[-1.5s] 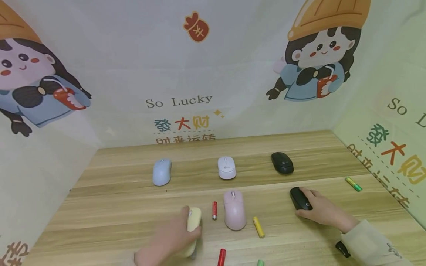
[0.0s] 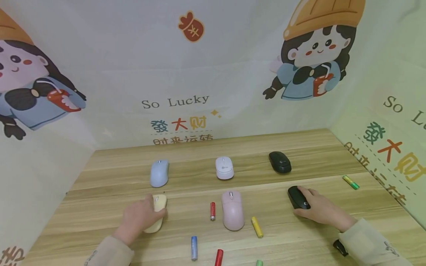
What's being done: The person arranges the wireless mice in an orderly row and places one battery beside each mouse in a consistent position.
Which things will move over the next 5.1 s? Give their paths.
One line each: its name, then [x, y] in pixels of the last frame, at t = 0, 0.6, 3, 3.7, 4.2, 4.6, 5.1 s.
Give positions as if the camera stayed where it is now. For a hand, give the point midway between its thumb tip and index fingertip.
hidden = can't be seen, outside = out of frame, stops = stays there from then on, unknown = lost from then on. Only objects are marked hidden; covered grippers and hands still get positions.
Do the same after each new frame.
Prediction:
green and yellow battery: [351, 182] [351, 182] hidden [291, 157] stops

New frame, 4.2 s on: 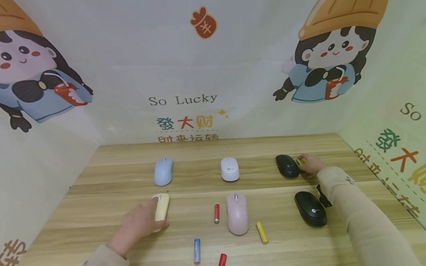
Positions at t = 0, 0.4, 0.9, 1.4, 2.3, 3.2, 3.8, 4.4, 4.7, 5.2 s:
yellow battery: [262, 232] [262, 232] [262, 232] [262, 232] [261, 230] [261, 229] [277, 211] [321, 192] [321, 196] [320, 198]
right hand: [288, 161] [288, 161] [290, 164] [288, 154] [248, 220] [249, 223] [264, 206] [305, 188] [307, 193] [308, 194]

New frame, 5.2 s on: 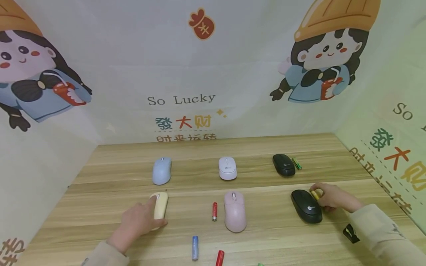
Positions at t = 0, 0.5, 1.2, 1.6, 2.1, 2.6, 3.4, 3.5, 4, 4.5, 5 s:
green battery: [261, 265] [261, 265] [261, 265] [261, 265] [261, 265] [261, 265] [253, 263] [252, 263] [252, 263] [255, 250] [261, 187]
right hand: [305, 193] [305, 193] [306, 193] [307, 188] [258, 228] [245, 263] [241, 261] [240, 262] [240, 262] [244, 247] [246, 181]

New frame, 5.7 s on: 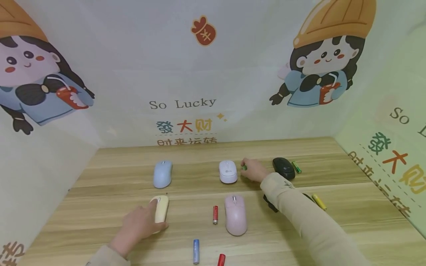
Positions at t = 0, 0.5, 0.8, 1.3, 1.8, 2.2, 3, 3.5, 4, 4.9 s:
red battery: [222, 260] [222, 260] [222, 260] [222, 260] [222, 260] [222, 260] outside [221, 263] [221, 263] [254, 212]
right hand: [235, 166] [235, 167] [235, 168] [234, 167] [235, 158] [218, 201] outside [213, 261] [214, 261] [240, 206]

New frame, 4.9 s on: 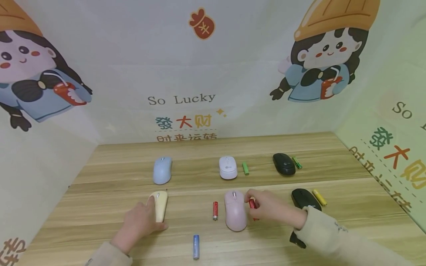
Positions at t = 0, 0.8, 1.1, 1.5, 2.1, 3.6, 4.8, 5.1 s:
blue battery: [196, 247] [196, 247] [196, 247] [196, 247] [196, 247] [196, 246] [192, 198] [186, 171]
left hand: [158, 206] [159, 206] [159, 206] [159, 206] [159, 206] [195, 239] [191, 198] [185, 168]
right hand: [240, 202] [246, 205] [245, 205] [245, 204] [260, 185] [279, 191] stops

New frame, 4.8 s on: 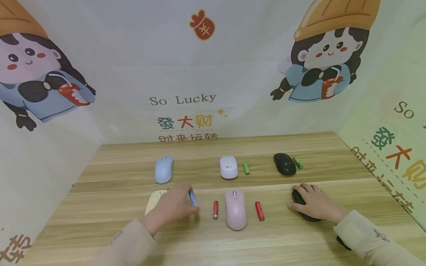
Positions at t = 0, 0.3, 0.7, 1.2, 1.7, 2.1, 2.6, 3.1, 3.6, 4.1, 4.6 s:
blue battery: [192, 197] [187, 171] stops
red battery with silver end: [216, 209] [216, 209] [216, 209] [216, 209] [216, 209] [216, 209] [216, 209] [216, 209] [216, 209] [205, 204] [187, 202]
left hand: [192, 197] [186, 168] [187, 168] [187, 167] [186, 166] [188, 163] [206, 198] [214, 203] [214, 206] [205, 203] [187, 204]

